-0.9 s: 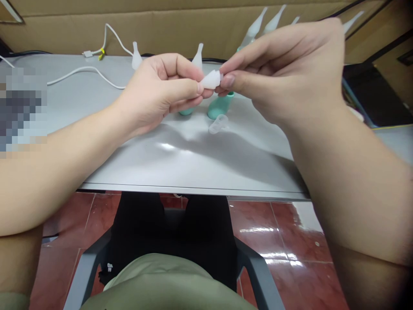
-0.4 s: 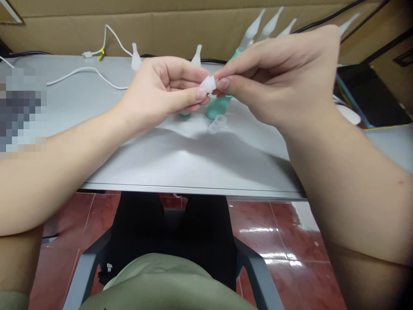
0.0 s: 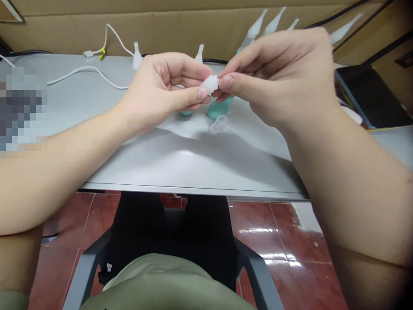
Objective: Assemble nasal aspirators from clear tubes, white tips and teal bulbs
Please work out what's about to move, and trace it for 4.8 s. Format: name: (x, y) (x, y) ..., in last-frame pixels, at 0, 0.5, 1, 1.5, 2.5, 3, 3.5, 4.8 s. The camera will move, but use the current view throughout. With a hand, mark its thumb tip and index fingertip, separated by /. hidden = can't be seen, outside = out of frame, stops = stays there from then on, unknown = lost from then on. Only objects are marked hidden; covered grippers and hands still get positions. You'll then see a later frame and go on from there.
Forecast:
white nozzle tip: (210, 84) (211, 87) (211, 95) (209, 100) (198, 126) (197, 142) stops
clear plastic tube: (219, 125) (219, 125) (219, 125) (219, 125) (219, 125) (219, 125) (218, 126) (211, 104)
left hand: (203, 92)/(216, 82) (216, 99)/(215, 86) (212, 111)/(217, 97) (212, 115)/(210, 104) (198, 134)/(206, 135) (204, 144)/(220, 128) (210, 130)/(213, 129) (245, 104)/(209, 98)
right hand: (200, 85)/(216, 85) (203, 86)/(216, 88) (206, 103)/(221, 91) (200, 114)/(218, 99) (230, 118)/(241, 108) (227, 132)/(227, 127) (229, 128)/(229, 127) (206, 110)/(219, 98)

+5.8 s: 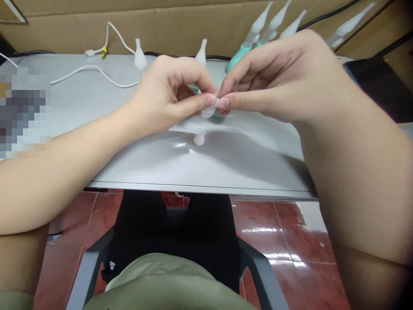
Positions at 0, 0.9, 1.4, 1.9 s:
clear plastic tube: (211, 106) (213, 98) (215, 96) (246, 62)
left hand: (212, 100)/(210, 110) (248, 96)/(216, 97) (220, 90)/(216, 38) (229, 110)/(205, 103)
right hand: (207, 114)/(216, 102) (205, 113)/(223, 90) (201, 109)/(208, 88) (232, 70)/(223, 51)

